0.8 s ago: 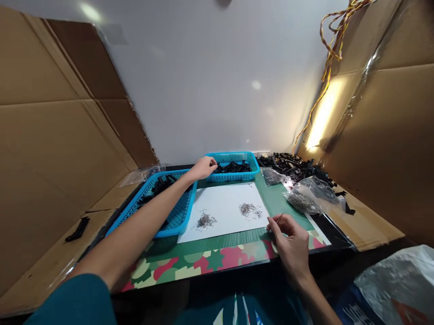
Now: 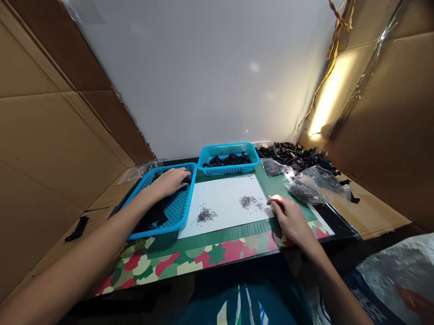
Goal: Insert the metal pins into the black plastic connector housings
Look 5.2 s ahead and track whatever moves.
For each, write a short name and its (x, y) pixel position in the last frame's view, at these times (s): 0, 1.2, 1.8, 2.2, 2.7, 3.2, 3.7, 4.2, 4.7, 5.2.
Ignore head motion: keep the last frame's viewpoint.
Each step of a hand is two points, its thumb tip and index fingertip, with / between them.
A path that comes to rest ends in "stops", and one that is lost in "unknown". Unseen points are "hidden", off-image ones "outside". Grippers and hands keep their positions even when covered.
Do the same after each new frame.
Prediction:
black plastic connector housing: hidden (249, 207) (252, 207) (248, 208) (258, 211) (259, 223) stops
thin metal insertion tool: hidden (265, 202) (264, 214) (260, 211) (271, 210) (269, 221) hidden hidden hidden hidden
left hand: (187, 183)/(188, 182) (252, 196)/(253, 197) (262, 211)/(263, 205) (260, 212)/(258, 205) (260, 218)/(269, 205) (265, 231)/(261, 227) (266, 231)/(256, 231) stops
right hand: (270, 200)/(268, 208) (270, 206)/(266, 208) (263, 213)/(271, 213) (259, 213)/(265, 218) (270, 211)/(274, 218) (269, 224)/(274, 230) (271, 226)/(272, 233) stops

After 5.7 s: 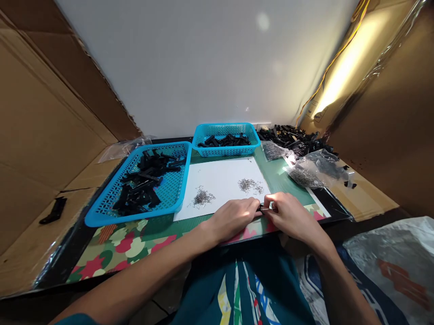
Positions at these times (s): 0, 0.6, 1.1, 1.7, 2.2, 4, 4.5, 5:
black plastic connector housing: (260, 208) (260, 207) (260, 208) (258, 208) (259, 208) (208, 163) (205, 165) (222, 174)
left hand: (264, 215)/(254, 215) (263, 215)/(254, 214) (263, 215)/(254, 215) (263, 214)/(254, 214) (258, 214)/(254, 213) (209, 164)/(207, 159) (209, 164)/(212, 163) (227, 174)/(232, 174)
right hand: (269, 208)/(272, 217) (267, 201)/(270, 210) (264, 205)/(268, 217) (264, 207)/(268, 218) (271, 199)/(265, 203) (216, 197)/(215, 198) (216, 196)/(212, 198) (232, 188)/(229, 191)

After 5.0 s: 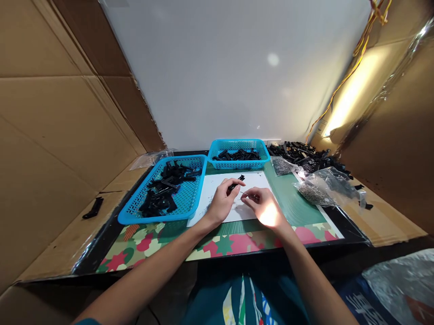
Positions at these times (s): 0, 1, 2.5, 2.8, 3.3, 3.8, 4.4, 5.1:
black plastic connector housing: (235, 184) (242, 196) (235, 195) (240, 190) (252, 196) (263, 222) (263, 220) (260, 196)
thin metal insertion tool: hidden hidden hidden hidden hidden (274, 218) (277, 215) (277, 200)
left hand: (240, 184)/(244, 185) (255, 194)/(252, 202) (243, 193)/(241, 195) (243, 191)/(248, 187) (252, 200)/(255, 188) (260, 223)/(264, 224) (264, 224)/(270, 220) (260, 203)/(254, 196)
right hand: (243, 198)/(241, 201) (254, 196)/(253, 199) (269, 213)/(272, 221) (275, 212)/(276, 218) (277, 210)/(278, 215) (271, 213)/(278, 224) (276, 208)/(281, 218) (276, 202)/(272, 205)

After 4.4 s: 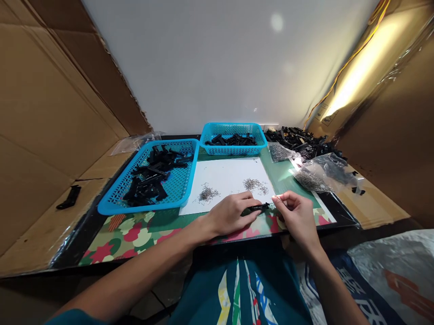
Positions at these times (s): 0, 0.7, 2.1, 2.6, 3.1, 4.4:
black plastic connector housing: (258, 208) (256, 184) (256, 184) (259, 179) (257, 182) (268, 198)
thin metal insertion tool: (272, 203) (273, 188) (265, 187) (265, 188) (264, 193) hidden
left hand: (259, 212)/(264, 208) (256, 191)/(249, 184) (257, 190)/(254, 186) (258, 191)/(256, 191) (258, 197)/(254, 181) (262, 200)/(269, 200)
right hand: (272, 196)/(276, 206) (272, 190)/(268, 192) (267, 189)/(264, 195) (265, 191)/(264, 198) (267, 196)/(262, 197) (277, 202)/(268, 206)

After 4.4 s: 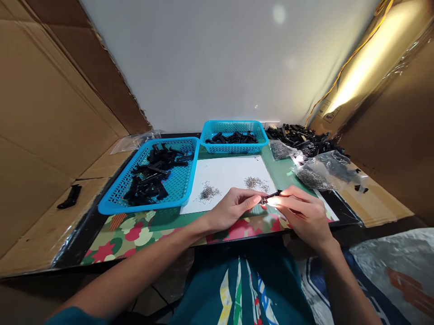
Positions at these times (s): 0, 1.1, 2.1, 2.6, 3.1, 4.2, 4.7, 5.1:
black plastic connector housing: (270, 197) (262, 208) (265, 205) (264, 206) (266, 204) stops
left hand: (264, 199)/(270, 199) (262, 213)/(263, 211) (263, 213)/(261, 212) (263, 213)/(261, 213) (262, 212)/(261, 211) (262, 213)/(257, 215) stops
right hand: (279, 201)/(269, 204) (265, 208)/(261, 213) (265, 212)/(270, 219) (264, 212)/(273, 220) (268, 211)/(263, 215) (266, 209)/(264, 217) (264, 208)/(270, 218) (262, 208)/(268, 219)

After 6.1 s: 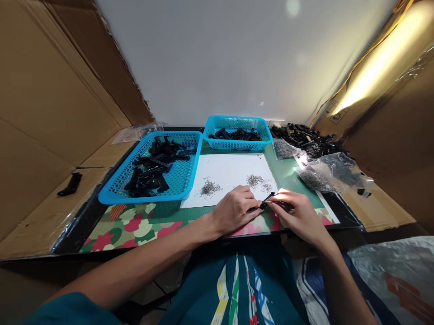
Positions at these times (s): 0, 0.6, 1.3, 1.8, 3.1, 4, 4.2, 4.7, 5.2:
black plastic connector housing: (266, 201) (266, 199) (267, 200) (266, 200) (260, 205) (249, 168) (236, 144) hidden hidden
thin metal insertion tool: hidden hidden hidden hidden hidden (291, 179) (277, 185) hidden hidden
left hand: (264, 210)/(260, 210) (264, 210)/(260, 212) (264, 210)/(259, 212) (263, 210)/(259, 212) (263, 210)/(260, 212) (245, 169)/(246, 164) (231, 141)/(229, 143) (204, 139)/(199, 141) (187, 156)/(183, 155)
right hand: (270, 202)/(266, 208) (266, 206)/(273, 215) (266, 206)/(279, 216) (266, 207)/(279, 217) (269, 197)/(266, 200) (289, 185)/(280, 187) (279, 188)/(271, 195) (276, 190)/(269, 194) (283, 184)/(273, 186)

